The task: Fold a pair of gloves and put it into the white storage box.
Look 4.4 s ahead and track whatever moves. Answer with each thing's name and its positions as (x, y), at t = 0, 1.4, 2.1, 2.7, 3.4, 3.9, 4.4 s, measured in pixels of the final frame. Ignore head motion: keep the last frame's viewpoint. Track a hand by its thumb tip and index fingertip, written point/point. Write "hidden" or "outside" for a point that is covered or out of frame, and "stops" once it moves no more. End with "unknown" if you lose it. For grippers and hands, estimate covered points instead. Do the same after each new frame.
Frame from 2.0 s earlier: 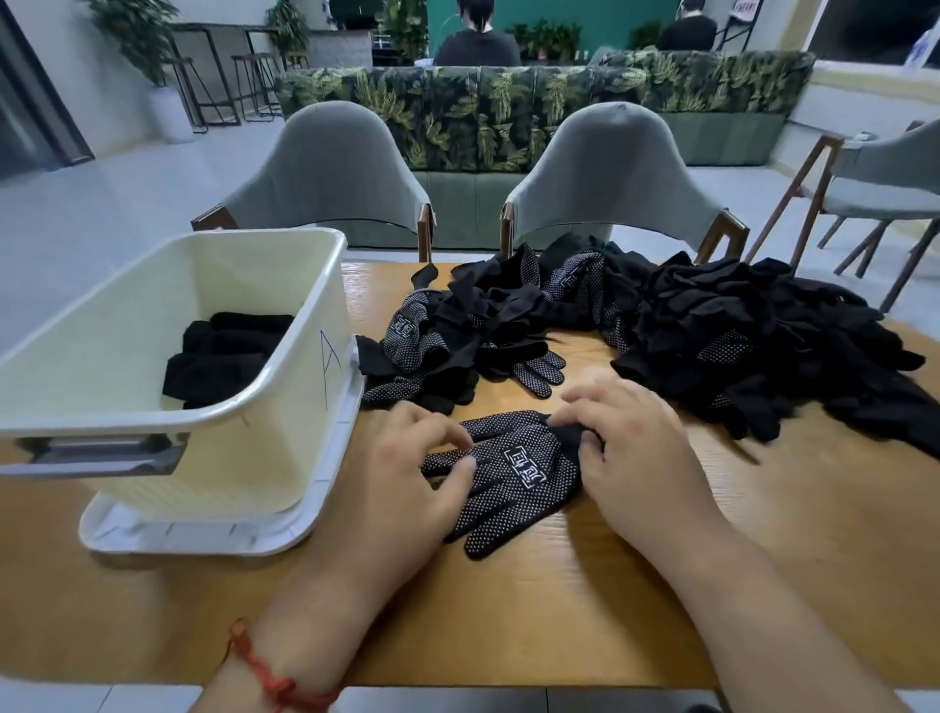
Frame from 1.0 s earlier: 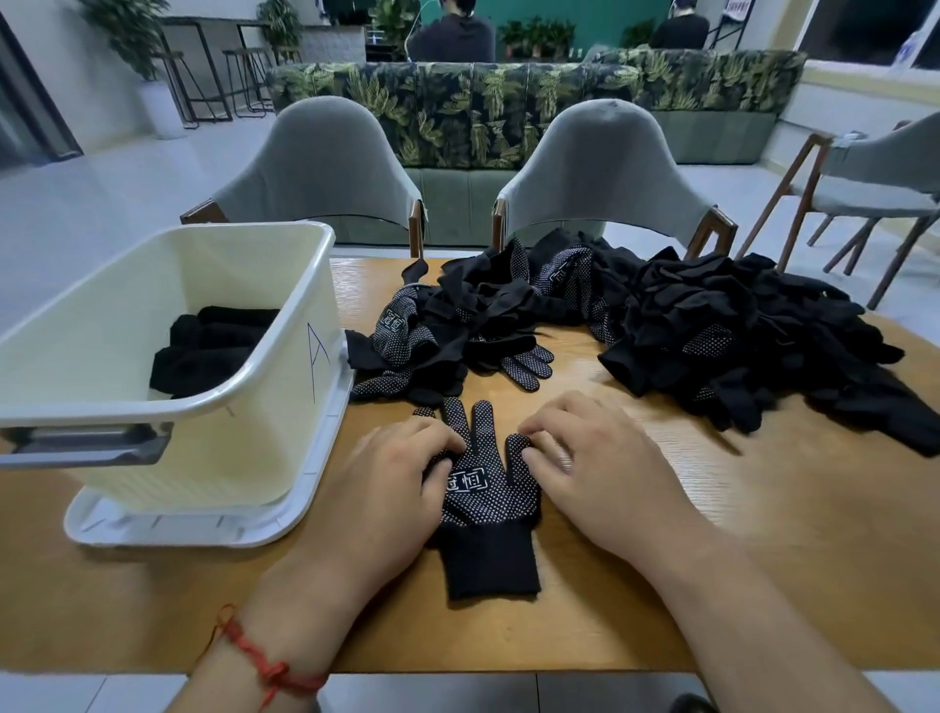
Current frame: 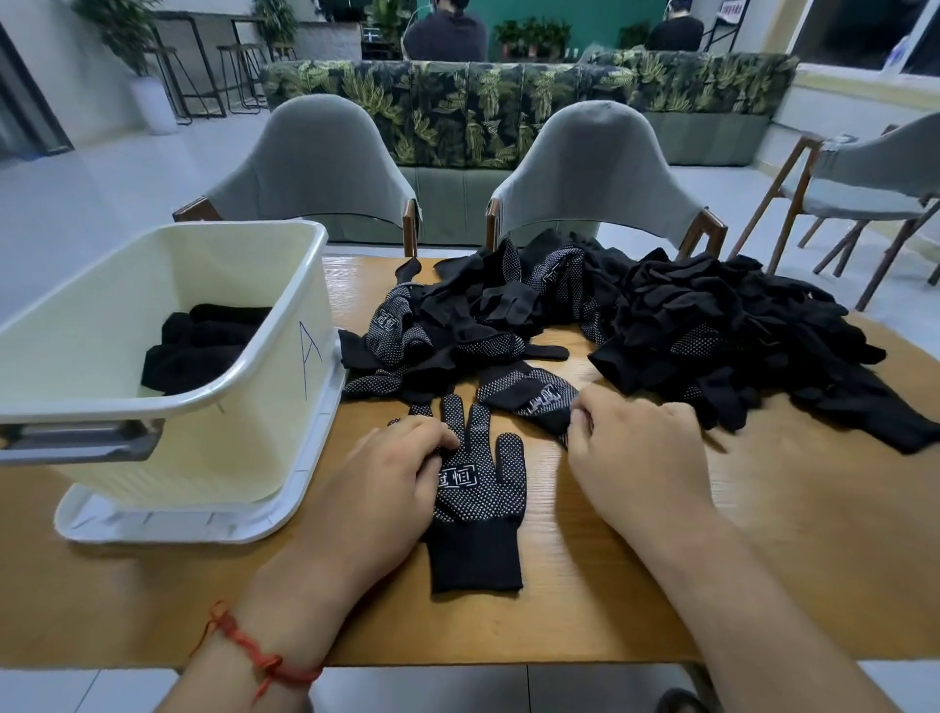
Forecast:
black dotted glove: (473, 492) (473, 492) (473, 492) (473, 492) (473, 492) (473, 492) (504, 511)
black dotted glove: (540, 397) (554, 445) (600, 453) (653, 462) stops
black dotted glove: (382, 385) (382, 385) (382, 385) (396, 375) (435, 384) (519, 372) (518, 326)
left hand: (433, 462)/(456, 444) (434, 461)/(457, 443) (417, 460)/(454, 446) (419, 404)/(417, 367) (420, 392)/(436, 334) (426, 460)/(465, 441) (517, 493)/(512, 423)
right hand: (582, 413)/(587, 426) (560, 485)/(565, 468) (593, 437)/(589, 432) (523, 431)/(516, 410) (509, 379)/(486, 365) (570, 337)/(549, 323) (562, 291)/(547, 273)

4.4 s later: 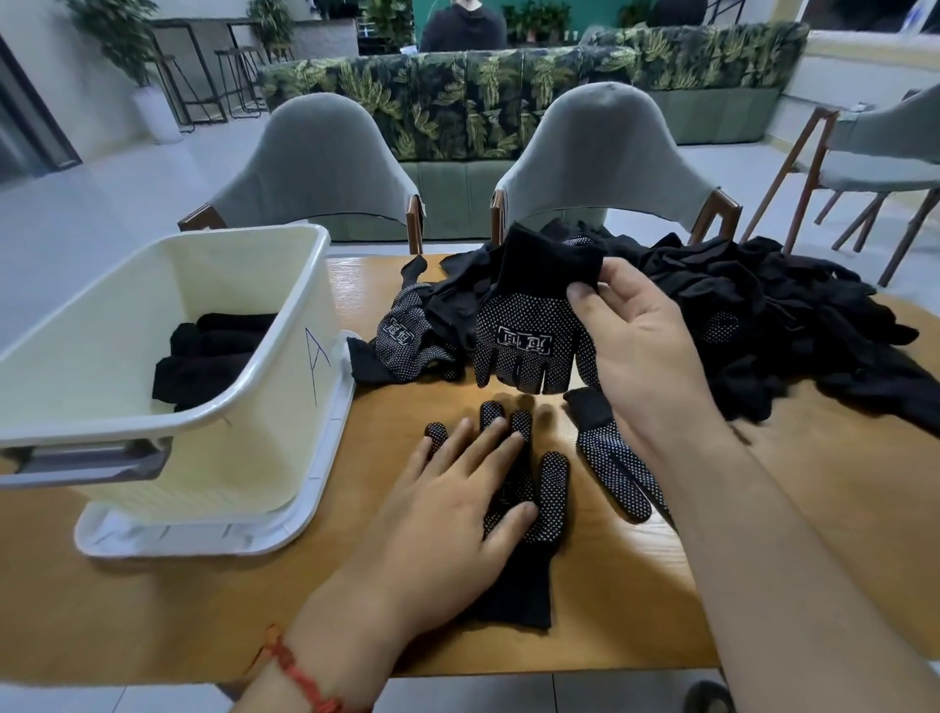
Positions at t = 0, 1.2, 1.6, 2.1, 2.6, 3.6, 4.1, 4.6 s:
black dotted glove: (521, 517) (494, 506) (455, 587) (455, 587) (455, 587) (455, 587) (455, 587) hidden
black dotted glove: (529, 323) (490, 345) (465, 371) (439, 447) (465, 483) (445, 473) (455, 483) (453, 500)
left hand: (534, 496)/(526, 422) (487, 478)/(462, 418) (462, 496)/(440, 410) (434, 497)/(419, 412) (430, 501)/(447, 460) (443, 493)/(438, 421) (432, 492)/(443, 449) (421, 457)/(428, 412)
right hand: (573, 285)/(557, 267) (529, 315)/(513, 298) (506, 340)/(487, 326) (507, 464)/(479, 448) (539, 462)/(513, 448) (458, 555)/(448, 498) (497, 520)/(466, 509) (484, 482)/(469, 459)

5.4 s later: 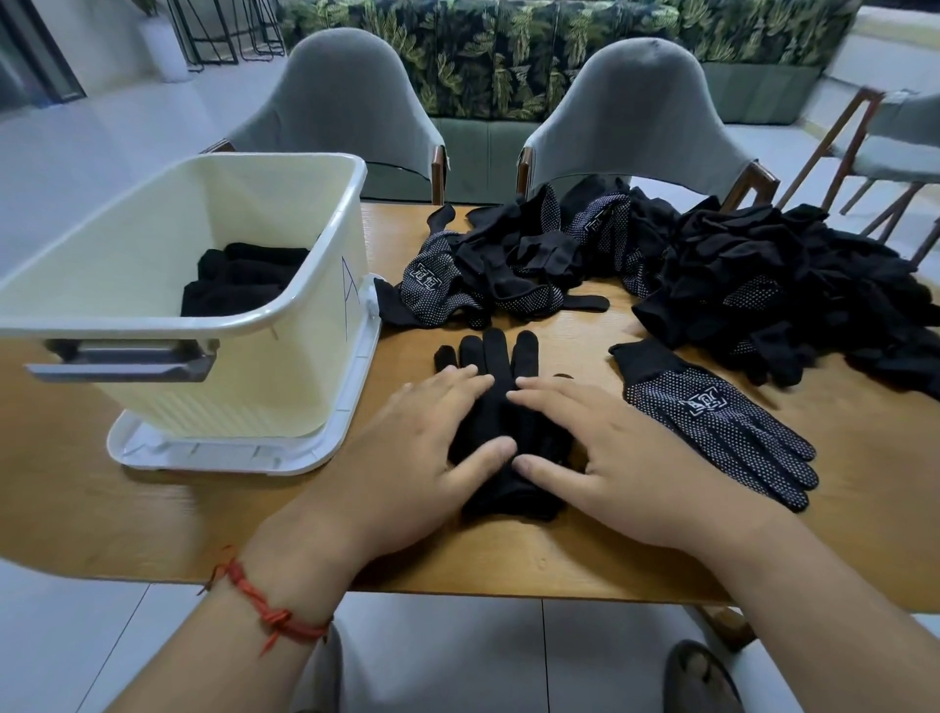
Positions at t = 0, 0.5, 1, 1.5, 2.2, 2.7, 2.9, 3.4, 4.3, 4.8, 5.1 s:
black dotted glove: hidden hidden hidden hidden (502, 427) (510, 412) (514, 404) (517, 417) (515, 433) (525, 404) (531, 400)
black dotted glove: (496, 423) (496, 423) (496, 423) (496, 423) (502, 413) (510, 405) (514, 401) (517, 412) (514, 431) (524, 404) (530, 401)
left hand: (507, 439)/(496, 368) (526, 479)/(506, 380) (485, 412)/(497, 367) (478, 418)/(497, 353) (452, 479)/(514, 446) (480, 443)/(498, 438) (487, 430)/(506, 419) (483, 411)/(483, 391) (510, 468)/(509, 437) (499, 380)/(503, 365) (503, 376)/(501, 353)
right hand: (518, 458)/(505, 393) (511, 393)/(513, 342) (535, 417)/(519, 387) (533, 461)/(521, 438) (533, 504)/(538, 491) (537, 446)/(539, 437) (530, 468)/(522, 406) (536, 420)/(517, 406) (537, 415)/(505, 408) (537, 408)/(541, 414) (559, 382)/(545, 374)

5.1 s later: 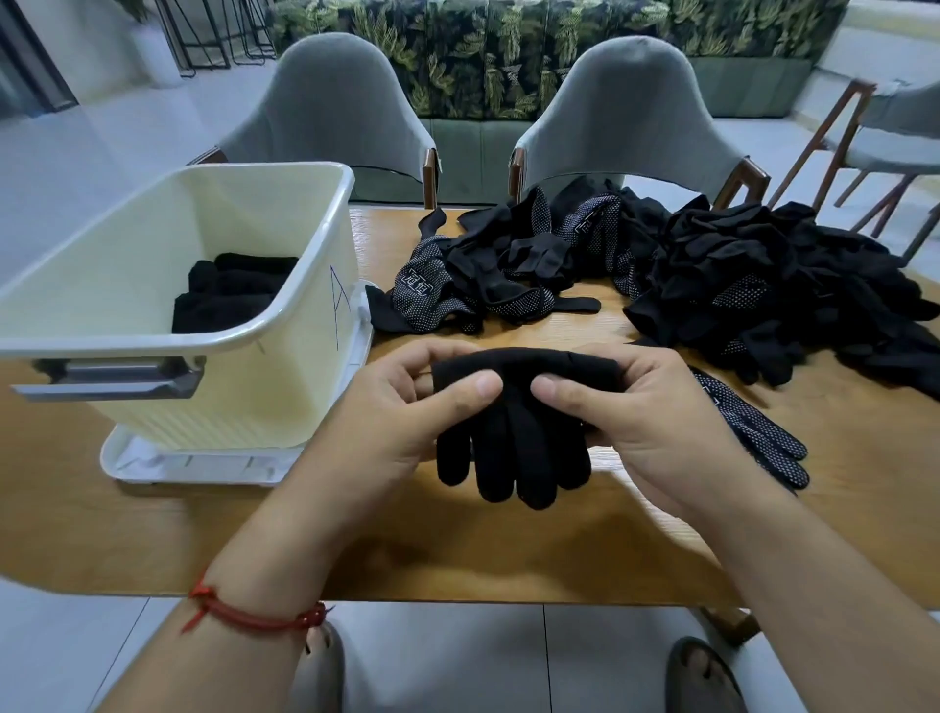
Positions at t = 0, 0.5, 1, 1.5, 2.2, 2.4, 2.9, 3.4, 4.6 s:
black dotted glove: (514, 412) (520, 402) (515, 397) (514, 399) (461, 336) (365, 293) (115, 254) (189, 299) (199, 326)
black dotted glove: (514, 412) (520, 402) (515, 397) (514, 399) (458, 335) (357, 292) (104, 252) (186, 299) (199, 326)
left hand: (491, 384)/(489, 360) (490, 399)/(498, 365) (468, 392)/(492, 356) (468, 392)/(479, 393) (423, 343)/(416, 307) (313, 315)/(299, 263) outside outside (160, 253)/(179, 197)
right hand: (547, 388)/(533, 381) (547, 409)/(534, 374) (567, 394)/(559, 366) (567, 369)/(550, 385) (481, 350)/(487, 290) (358, 322)/(350, 260) (105, 242)/(86, 214) (202, 345)/(207, 334) (330, 224)/(329, 220)

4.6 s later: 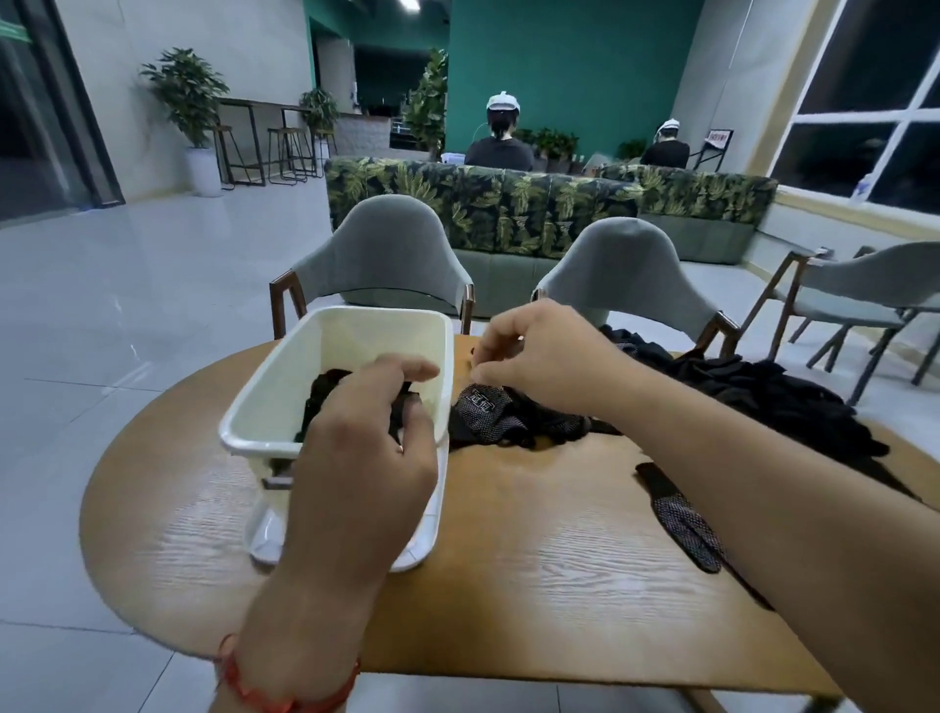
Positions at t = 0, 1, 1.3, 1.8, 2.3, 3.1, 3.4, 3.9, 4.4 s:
black dotted glove: (479, 412) (479, 412) (479, 412) (517, 482) (548, 543) (588, 553) (591, 553) (579, 547) (579, 547)
black dotted glove: hidden hidden hidden hidden hidden (596, 431) (596, 431) (596, 431) (566, 422)
left hand: (413, 399)/(436, 370) (531, 473)/(507, 433) (535, 478)/(512, 451) (524, 490)/(529, 469) (541, 503)/(549, 494) (588, 535)/(574, 477) (582, 531)/(576, 471) (576, 516)/(564, 475) (575, 512)/(547, 463)
right hand: (479, 374)/(483, 373) (639, 520)/(617, 499) (643, 547)/(619, 537) (641, 513)/(622, 491) (639, 493)/(625, 487) (596, 502)/(607, 508) (619, 492)/(614, 470) (675, 498)/(646, 471) (559, 432)/(558, 398)

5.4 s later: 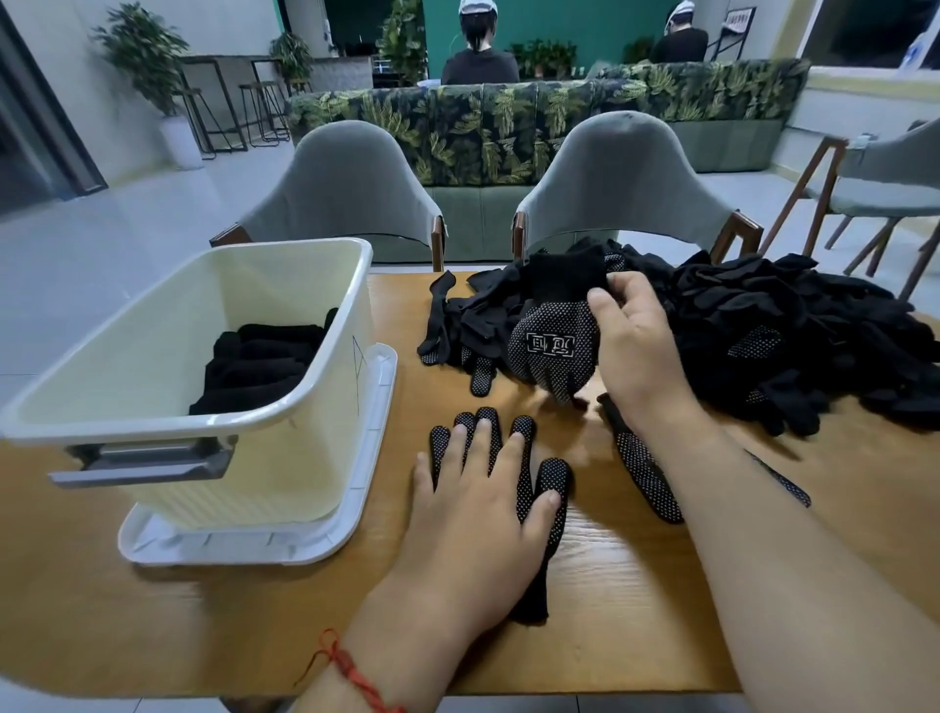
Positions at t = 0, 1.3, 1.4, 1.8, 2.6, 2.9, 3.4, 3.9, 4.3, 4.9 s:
black dotted glove: (555, 331) (520, 316) (513, 323) (500, 331) (482, 461) (487, 485) (493, 491) (510, 505) stops
left hand: (549, 481)/(519, 415) (540, 495)/(527, 431) (542, 499)/(526, 430) (544, 498)/(525, 430) (480, 516)/(473, 482) (468, 502)/(467, 419) (432, 474)/(454, 439) (510, 440)/(519, 400) (457, 455)/(469, 415) (458, 498)/(479, 480)
right hand: (598, 287)/(589, 289) (534, 328)/(544, 255) (529, 336)/(537, 260) (523, 336)/(522, 270) (533, 489)/(533, 426) (536, 564)/(482, 520) (560, 585)/(488, 536) (519, 552)/(495, 531) (561, 490)/(538, 464) (539, 547)/(536, 525)

